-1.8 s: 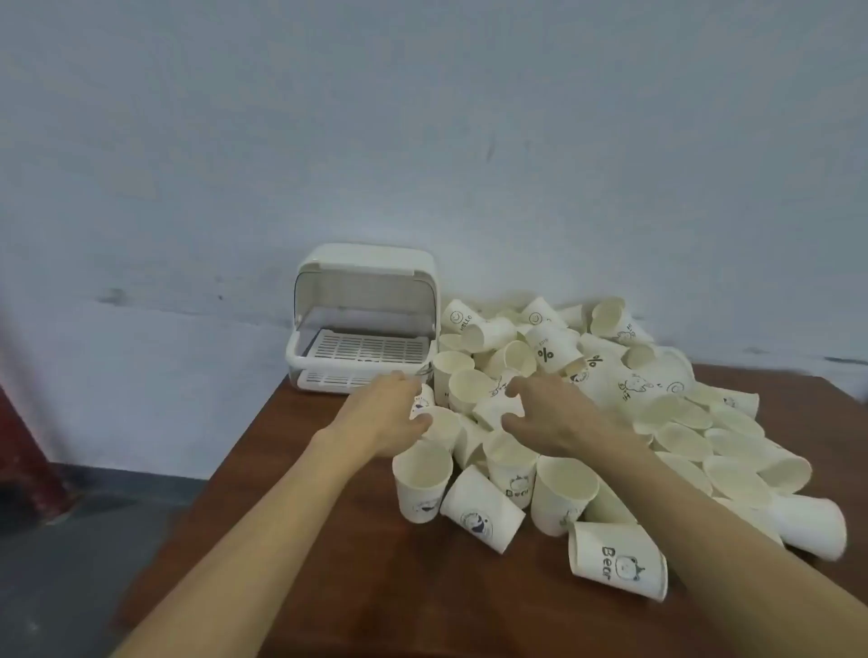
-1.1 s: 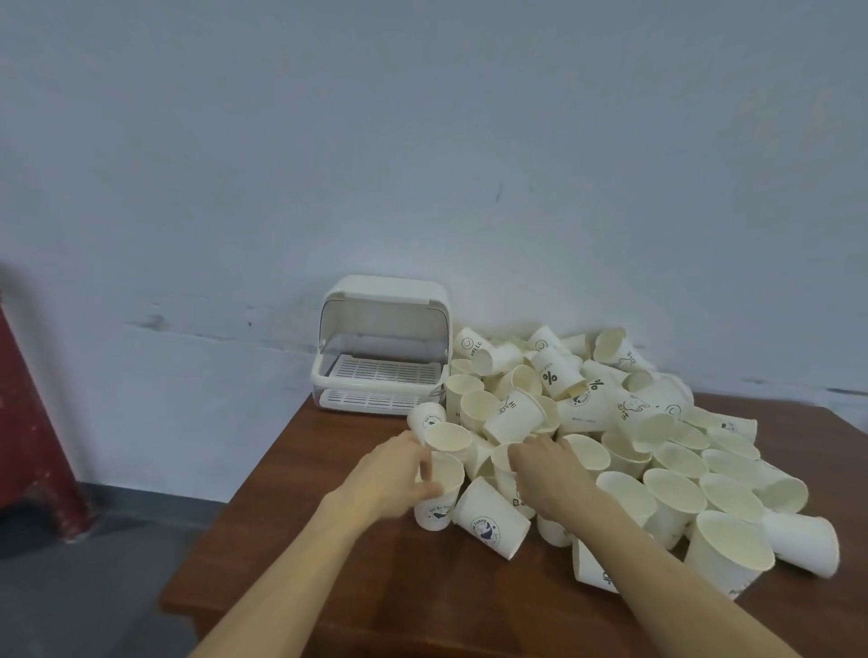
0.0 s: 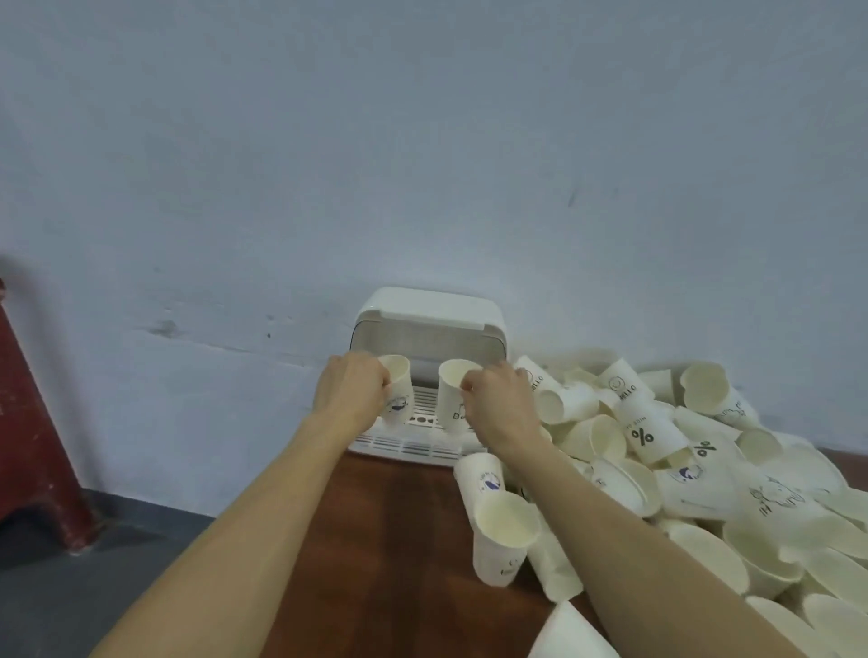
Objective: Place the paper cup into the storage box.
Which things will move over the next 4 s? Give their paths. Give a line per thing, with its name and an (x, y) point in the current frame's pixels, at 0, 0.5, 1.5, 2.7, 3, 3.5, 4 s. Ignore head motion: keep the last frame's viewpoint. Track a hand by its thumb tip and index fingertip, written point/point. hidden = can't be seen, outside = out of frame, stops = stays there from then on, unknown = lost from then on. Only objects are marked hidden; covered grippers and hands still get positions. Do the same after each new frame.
paper cup with blue logo: (395, 388) (391, 401) (382, 413) hidden hidden hidden hidden
paper cup with Beer print: (457, 396) (428, 403) (434, 419) hidden hidden hidden hidden
paper cup with hello smiley: (503, 539) (503, 539) (492, 499) (391, 397) (386, 396) stops
paper cup with cartoon print: (617, 488) (617, 488) (582, 482) (431, 403) stops
paper cup with hello smiley: (538, 456) (538, 456) (538, 456) (538, 456) (538, 456) (538, 456) (524, 433)
left hand: (379, 380)/(383, 383) (372, 410)/(380, 397) (488, 479)/(491, 476) (367, 404)/(380, 395) (369, 411)/(378, 398) (486, 441)/(512, 423) (504, 429)/(515, 423)
right hand: (477, 388)/(469, 389) (459, 415)/(449, 414) (601, 463)/(602, 467) (453, 418)/(451, 417) (447, 422)/(444, 417) (540, 464)/(556, 464) (555, 484)/(554, 493)

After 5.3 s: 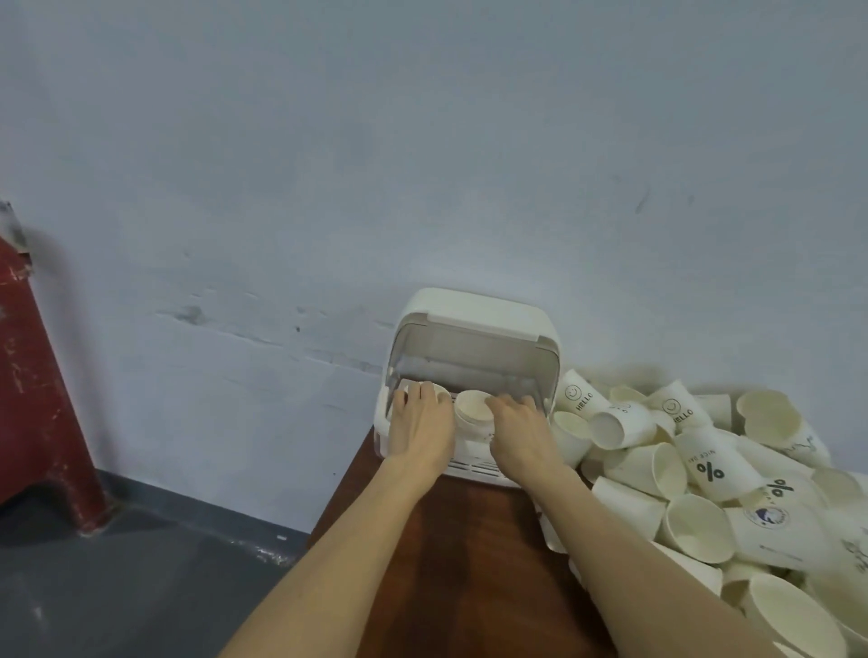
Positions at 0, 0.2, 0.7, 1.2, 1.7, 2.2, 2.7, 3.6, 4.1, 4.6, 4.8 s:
white paper cup: (647, 469) (647, 469) (647, 469) (635, 448) (507, 369) (424, 390) (428, 403) (428, 403) hidden hidden hidden
white paper cup: (697, 528) (697, 528) (697, 528) (678, 515) (571, 399) (481, 401) (481, 411) (481, 411) hidden hidden hidden
paper cup with blue logo: (553, 532) (553, 532) (553, 532) (553, 532) (553, 532) (553, 532) (553, 532) (512, 474) (422, 364) (434, 388) (430, 394)
paper cup with round logo: hidden hidden hidden hidden (585, 523) (585, 523) (585, 523) (557, 480) (503, 380) (477, 404) (476, 407)
left hand: (433, 419)/(442, 399) (519, 433)/(521, 415) (639, 482)/(667, 460) (630, 467)/(634, 464) (506, 381)/(501, 387) (410, 396)/(416, 388) (483, 441)/(475, 429) (488, 435)/(494, 443) (411, 366)/(415, 373) (414, 400)/(427, 389) (415, 404)/(425, 403)
right hand: (509, 426)/(491, 404) (580, 437)/(568, 420) (765, 498)/(758, 488) (683, 531)/(680, 540) (590, 408)/(590, 416) (510, 413)/(498, 412) (544, 445)/(533, 422) (601, 465)/(598, 453) (518, 391)/(508, 410) (505, 416)/(496, 410) (503, 427)/(494, 423)

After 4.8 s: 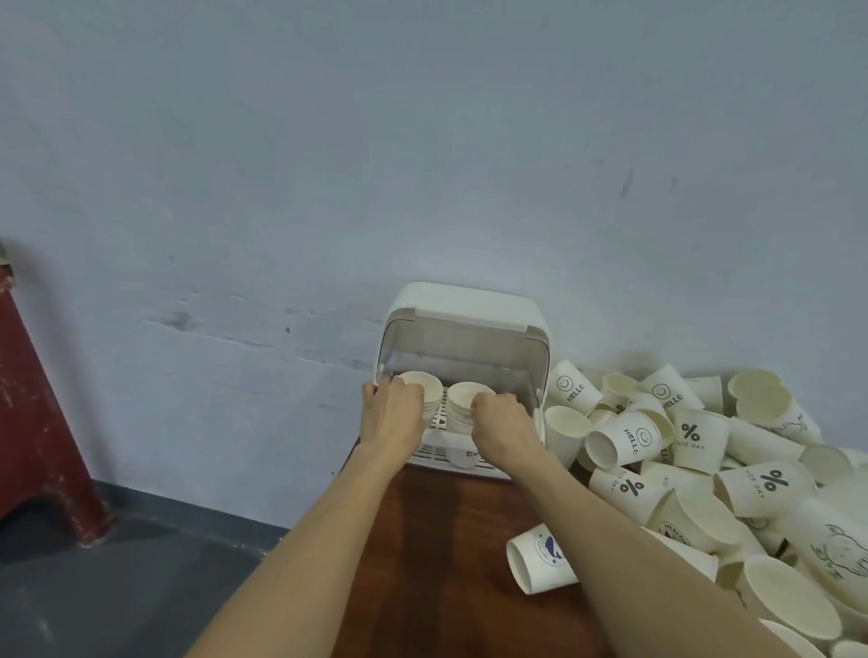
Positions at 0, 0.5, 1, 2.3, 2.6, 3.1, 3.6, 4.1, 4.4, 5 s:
paper cup with blue logo: (542, 559) (542, 559) (563, 574) (417, 375) (410, 377) (410, 377) hidden hidden hidden hidden
white paper cup: (651, 564) (651, 564) (660, 567) (472, 401) (474, 400) (474, 400) hidden hidden hidden hidden
white paper cup: (566, 434) (566, 434) (566, 434) (566, 434) (567, 431) (570, 425) (506, 331) (412, 350) (415, 376) (415, 377)
paper cup with hello smiley: (624, 441) (624, 441) (624, 441) (624, 441) (624, 441) (615, 438) (553, 356) (477, 396) stops
left hand: (407, 400)/(417, 399) (538, 474)/(556, 462) (570, 533)/(586, 525) (398, 376)/(411, 362) (440, 399)/(445, 376) (552, 434)/(556, 425) (489, 336)/(488, 341) (403, 341)/(407, 344) (394, 393)/(407, 383) (605, 485)/(629, 467)
right hand: (496, 419)/(486, 416) (608, 469)/(600, 464) (731, 568)/(724, 575) (497, 424)/(486, 411) (554, 415)/(548, 400) (640, 438)/(635, 435) (582, 362)/(576, 359) (500, 398)/(491, 395) (496, 411)/(482, 410) (694, 499)/(699, 492)

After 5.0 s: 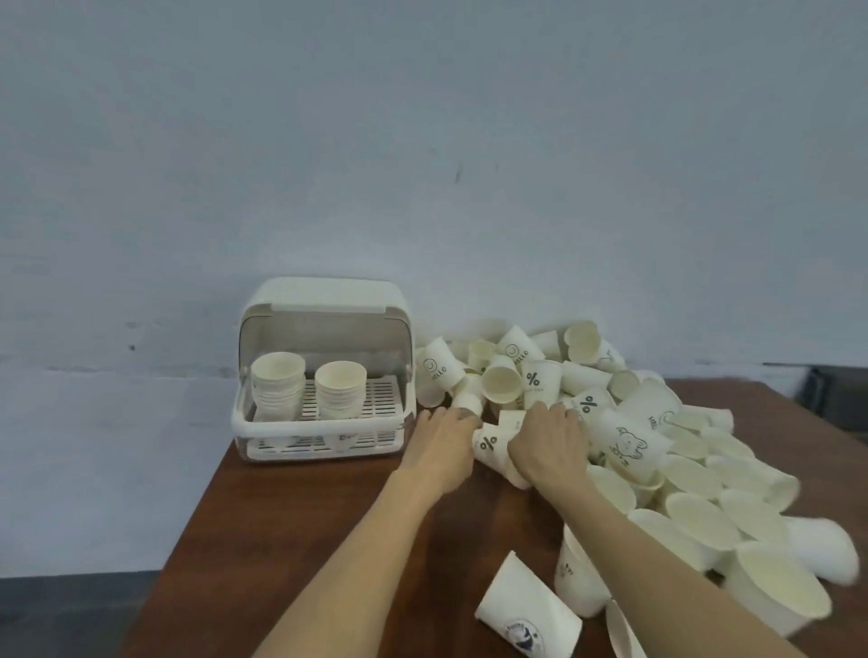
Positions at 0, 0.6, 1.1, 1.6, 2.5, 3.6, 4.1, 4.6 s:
paper cup with percent sign: (499, 452) (490, 437) (323, 311) (278, 341) (291, 374) (286, 380) stops
paper cup with round logo: (534, 445) (543, 442) (391, 333) (337, 374) (338, 375) (357, 393) (357, 393) hidden
paper cup with cartoon print: (580, 573) (580, 573) hidden hidden hidden (603, 574) (570, 541) (385, 390)
white paper cup: hidden hidden hidden hidden hidden (660, 560) (619, 547) (442, 408)
left hand: (463, 435)/(482, 416) (484, 454)/(496, 433) (313, 317)/(306, 327) (266, 329)/(267, 318) (267, 388)/(275, 392) (582, 548)/(588, 551) (563, 530)/(558, 521) (370, 389)/(370, 387)
right hand: (529, 430)/(534, 424) (568, 446)/(559, 444) (425, 363)/(418, 363) (382, 380)/(367, 379) (366, 402)/(355, 389) (679, 524)/(688, 535) (661, 554)/(668, 560) (464, 403)/(461, 409)

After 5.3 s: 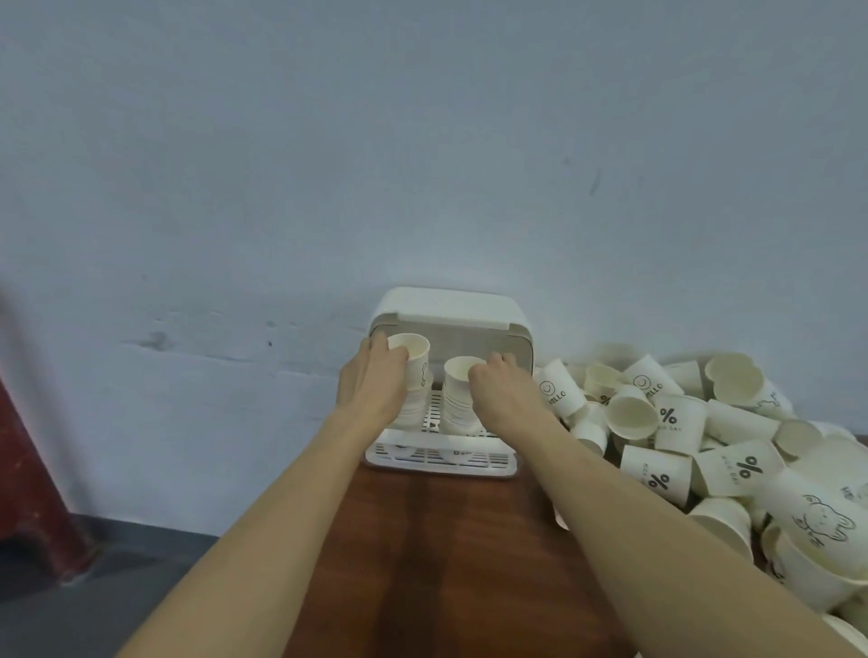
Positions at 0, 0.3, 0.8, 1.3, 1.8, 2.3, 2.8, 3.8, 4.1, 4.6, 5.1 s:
paper cup with cartoon print: (408, 362) (415, 380) (417, 397) (417, 397) hidden hidden hidden hidden hidden hidden hidden
white paper cup: (464, 380) (462, 388) (472, 403) (472, 403) (472, 403) hidden hidden hidden hidden hidden hidden
paper cup with blue logo: outside outside outside (657, 654) (439, 345) (411, 376) (413, 380) (413, 380) hidden hidden hidden
paper cup with Beer print: outside outside outside (729, 601) (500, 364) (463, 386) (471, 389) (471, 389) (471, 389) hidden hidden
paper cup with Beer print: (575, 505) (575, 505) (575, 505) (575, 505) (575, 505) (575, 505) (575, 505) (539, 422) (427, 328) (413, 340) (407, 372)
paper cup with hello smiley: (722, 526) (722, 526) (722, 526) (722, 526) (722, 526) (722, 526) (722, 526) (576, 460) (511, 356) (465, 381) (470, 383)
left hand: (391, 363)/(394, 354) (396, 401)/(403, 372) (658, 559)/(636, 550) (638, 607)/(627, 613) (431, 331)/(422, 336) (389, 379)/(397, 373) (540, 457)/(534, 441) (522, 396)/(525, 399) (412, 322)/(415, 319) (399, 328)/(402, 331) (445, 390)/(451, 370)
right hand: (493, 384)/(483, 380) (490, 413)/(485, 388) (747, 537)/(737, 531) (774, 595)/(774, 611) (510, 371)/(507, 384) (486, 399)/(480, 397) (617, 472)/(613, 456) (619, 453)/(608, 471) (539, 369)/(527, 369) (506, 390)/(491, 388) (529, 422)/(523, 385)

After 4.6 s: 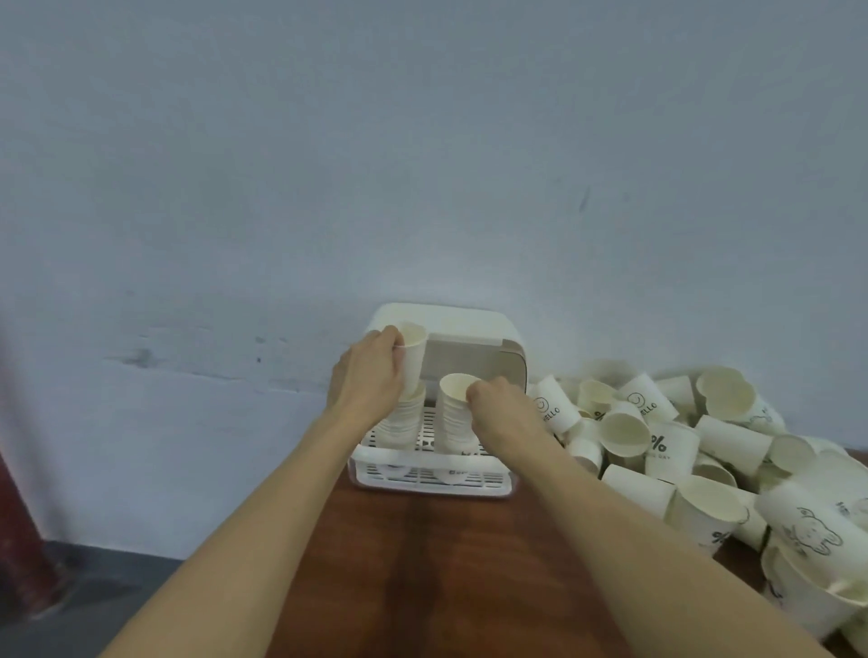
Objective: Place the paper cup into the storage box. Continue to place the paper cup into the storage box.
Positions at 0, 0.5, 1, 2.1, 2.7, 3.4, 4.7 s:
paper cup with Beer print: (406, 357) (399, 389) (399, 389) hidden hidden hidden hidden
paper cup with percent sign: (637, 493) (637, 493) (632, 499) (411, 346) (405, 374) (401, 389) (401, 389)
paper cup with percent sign: (705, 516) (705, 516) (721, 508) (491, 360) (465, 396) (458, 399) (458, 399)
left hand: (392, 345)/(394, 348) (438, 408)/(444, 387) (630, 530)/(670, 499) (385, 355)/(392, 330) (381, 376)/(392, 370) (501, 444)/(510, 407) outside
right hand: (500, 407)/(485, 405) (524, 440)/(517, 402) (708, 523)/(711, 507) (507, 381)/(501, 381) (494, 412)/(484, 406) (597, 472)/(583, 433) outside

